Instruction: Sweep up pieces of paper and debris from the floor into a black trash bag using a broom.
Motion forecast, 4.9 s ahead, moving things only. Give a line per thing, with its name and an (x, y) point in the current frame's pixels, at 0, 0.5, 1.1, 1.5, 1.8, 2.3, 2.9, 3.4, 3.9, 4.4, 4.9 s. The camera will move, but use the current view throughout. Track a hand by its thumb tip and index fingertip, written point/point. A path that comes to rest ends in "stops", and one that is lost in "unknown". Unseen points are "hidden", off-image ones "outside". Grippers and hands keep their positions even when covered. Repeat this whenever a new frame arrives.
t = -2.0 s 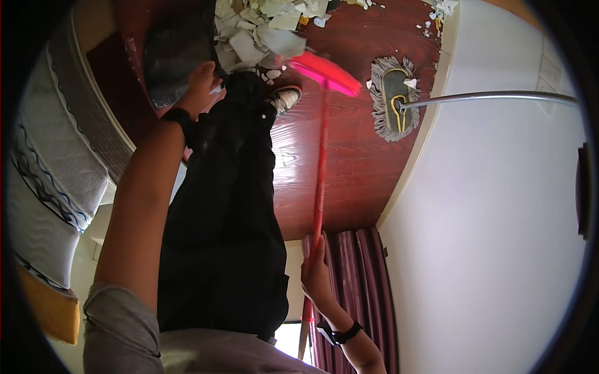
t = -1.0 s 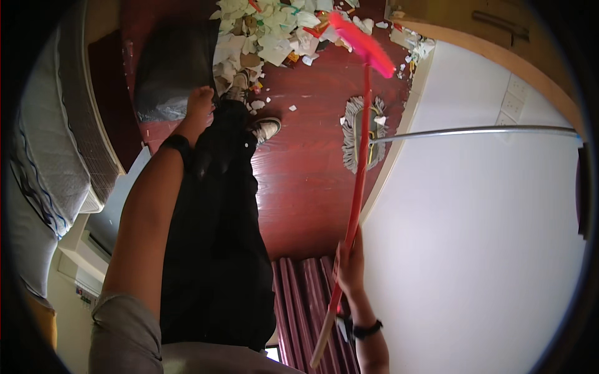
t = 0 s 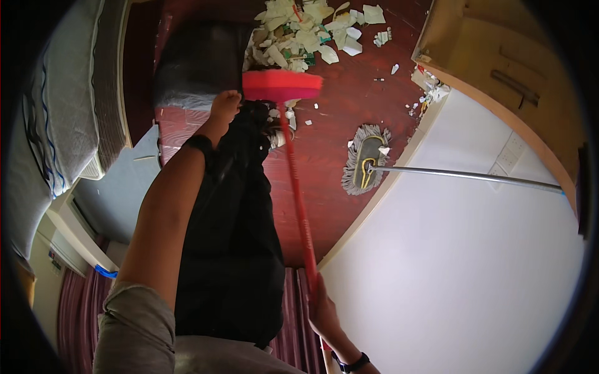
red broom: (295, 178) (398, 100) (296, 173) (361, 144) (286, 184) (329, 180) (257, 184) (335, 135) (340, 136) (329, 169) (244, 203)
black trash bag: (201, 65) (206, 59) (201, 61) (201, 62) (198, 67) (199, 66) (202, 72) (194, 71) (204, 77) (195, 80) (192, 78)
pile of paper scraps: (298, 37) (296, 39) (284, 38) (282, 60) (271, 48) (272, 55) (279, 75) (269, 71) (285, 85) (285, 85) (268, 101)
left hand: (238, 93)/(240, 97) (243, 84)/(244, 86) (235, 90)/(235, 90) (239, 85)/(240, 86) (242, 91)/(243, 92) (234, 93)/(234, 95) (238, 110)/(237, 113) (226, 96)/(229, 97) (226, 99)/(223, 98) (223, 109)/(220, 109) (205, 109)/(206, 109)
right hand: (313, 295)/(324, 271) (377, 167)/(393, 150) (321, 308)/(332, 282) (340, 242)/(357, 220) (309, 301)/(320, 273) (332, 295)/(347, 273) (293, 286)/(297, 255) (331, 243)/(345, 218) (336, 203)/(348, 184) (308, 242)/(324, 224) (270, 304)/(279, 277)

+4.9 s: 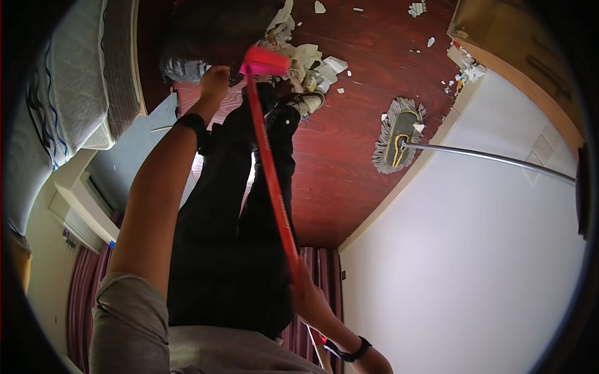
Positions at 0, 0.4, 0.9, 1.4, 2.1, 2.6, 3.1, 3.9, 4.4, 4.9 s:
red broom: (270, 168) (356, 190) (252, 158) (340, 178) (269, 171) (319, 189) (325, 177) (289, 154) (357, 161) (304, 151)
black trash bag: (213, 37) (219, 36) (217, 38) (211, 38) (202, 39) (211, 48) (208, 49) (212, 45) (211, 46) (208, 54)
pile of paper scraps: (299, 61) (297, 60) (294, 47) (288, 39) (278, 25) (284, 48) (288, 55) (281, 37) (280, 51) (280, 71)
left hand: (228, 70)/(229, 70) (234, 78)/(234, 74) (226, 77)/(223, 78) (220, 79)/(222, 74) (224, 94)/(226, 88) (229, 87)/(233, 84) (233, 86)/(236, 81) (239, 86)/(240, 78) (225, 86)/(228, 82) (231, 91)/(235, 94)
right hand: (294, 289)/(306, 257) (328, 282)/(345, 263) (264, 254)/(279, 224) (313, 277)/(335, 254) (288, 293)/(301, 266) (309, 285)/(324, 268) (305, 261)/(323, 245) (298, 243)/(305, 224) (340, 257)/(357, 233) (307, 246)/(320, 219)

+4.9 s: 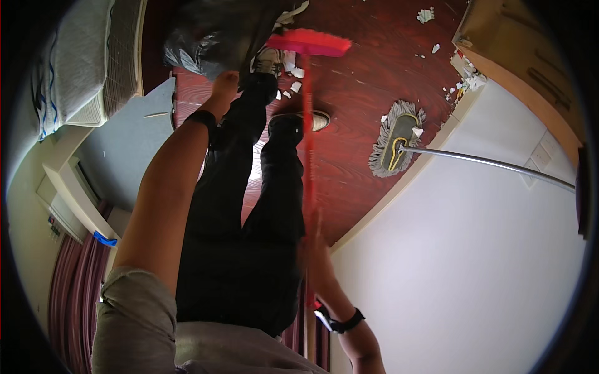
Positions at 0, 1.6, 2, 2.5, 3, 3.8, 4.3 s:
red broom: (309, 140) (388, 255) (386, 238) (376, 298) (432, 361) outside outside
black trash bag: (217, 36) (234, 59) hidden hidden hidden hidden (191, 107)
pile of paper scraps: (290, 58) (313, 103) stops
left hand: (236, 76)/(240, 80) (139, 43)/(149, 44) unknown
right hand: (306, 242)/(321, 213) (375, 273)/(375, 260) (399, 223)/(387, 225) (434, 277)/(403, 282) (497, 344)/(479, 349) unknown

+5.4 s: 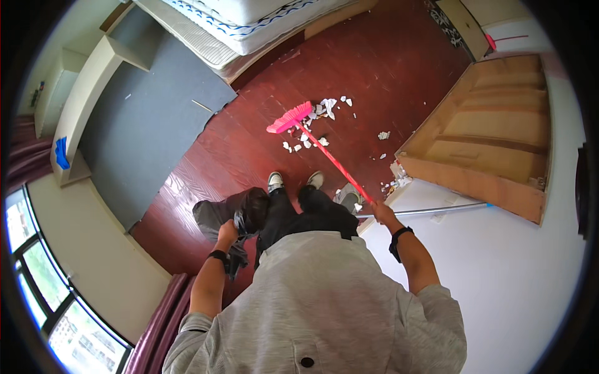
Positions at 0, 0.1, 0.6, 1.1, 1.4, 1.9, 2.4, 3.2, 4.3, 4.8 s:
red broom: (332, 161) (338, 166) (415, 229) (419, 219) (381, 155) (363, 130) (423, 224) (401, 160) (324, 190) (335, 181)
black trash bag: (231, 215) (234, 218) (247, 215) (274, 185) (273, 175) (292, 151) (315, 120) (349, 100) (382, 116) (381, 100)
pile of paper scraps: (314, 122) (317, 122) (335, 110) (335, 110) (333, 107) (339, 110) (401, 182) (388, 191) stops
left hand: (234, 225)/(234, 224) (236, 226)/(236, 226) (262, 221)/(258, 221) (280, 209)/(276, 209) (271, 199)/(269, 198) (281, 169)/(278, 169) (304, 143)/(301, 140) (328, 104)/(332, 102) (401, 94)/(395, 95) (383, 89)/(386, 92)
right hand: (372, 203)/(374, 206) (381, 214)/(383, 218) (437, 257)/(436, 259) (437, 247)/(436, 254) (406, 191)/(407, 196) (388, 180)/(383, 169) (427, 268)/(427, 275) (388, 205)/(388, 199) (265, 182)/(267, 186) (281, 157)/(281, 163)

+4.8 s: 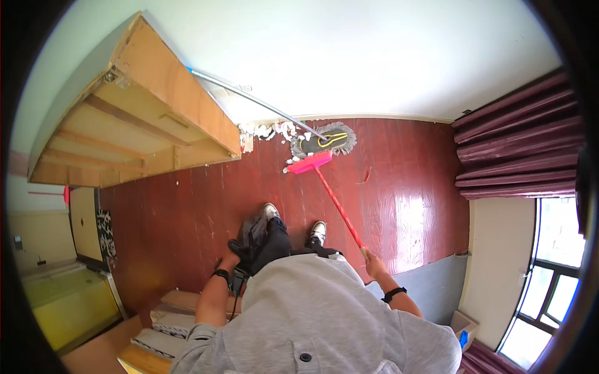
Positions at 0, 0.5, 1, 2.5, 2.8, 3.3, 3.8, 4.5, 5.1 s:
red broom: (338, 206) (298, 191) (316, 177) (319, 182) (293, 163) (294, 185) (325, 186) (370, 174) (311, 166)
black trash bag: (250, 238) (241, 224) (236, 207) (253, 207) (248, 219) (255, 251) (255, 248) (272, 157) (268, 154)
pile of paper scraps: (273, 132) (263, 127) (265, 127) (265, 127) (255, 131) stops
left hand: (244, 249)/(239, 241) (231, 233)/(226, 229) (230, 211)/(228, 211) (244, 214)/(241, 211) (240, 241)/(238, 240) (253, 258)/(252, 257) (241, 255)/(241, 254) (260, 155)/(256, 160) (273, 129)/(271, 132)
right hand: (367, 257)/(367, 250) (344, 238)/(345, 232) (356, 222)/(355, 218) (365, 215)/(364, 209) (334, 190)/(335, 186) (340, 208)/(340, 203) (377, 207)/(369, 206) (456, 216)/(442, 205) (409, 185)/(397, 185)

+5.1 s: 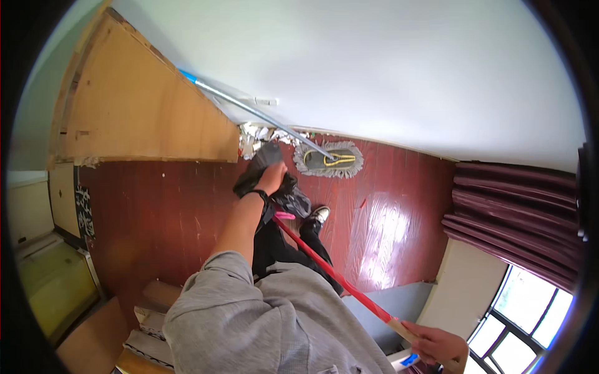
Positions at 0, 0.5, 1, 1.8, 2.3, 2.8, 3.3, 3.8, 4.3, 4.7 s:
red broom: (337, 277) (315, 217) (356, 209) (379, 199) (366, 195) (338, 189) (336, 228) (323, 193) (323, 199) (315, 244)
black trash bag: (273, 182) (270, 161) (270, 161) (291, 165) (290, 166) (276, 174) (259, 194) (275, 166) (277, 158) (265, 151)
left hand: (286, 168)/(284, 169) (238, 193)/(238, 194) (244, 240)/(245, 241) (294, 267)/(296, 265) (289, 255)/(289, 254) (260, 270)/(261, 270) (247, 265)/(250, 264) (246, 268)/(248, 267) unknown
right hand: (413, 343)/(405, 324) (392, 279)/(375, 264) (427, 248)/(415, 234) (424, 228)/(410, 217) (396, 223)/(387, 212) (375, 216)/(364, 201) (387, 275)/(380, 255) (356, 231)/(349, 214) (355, 242)/(344, 225) (351, 325)/(351, 303)

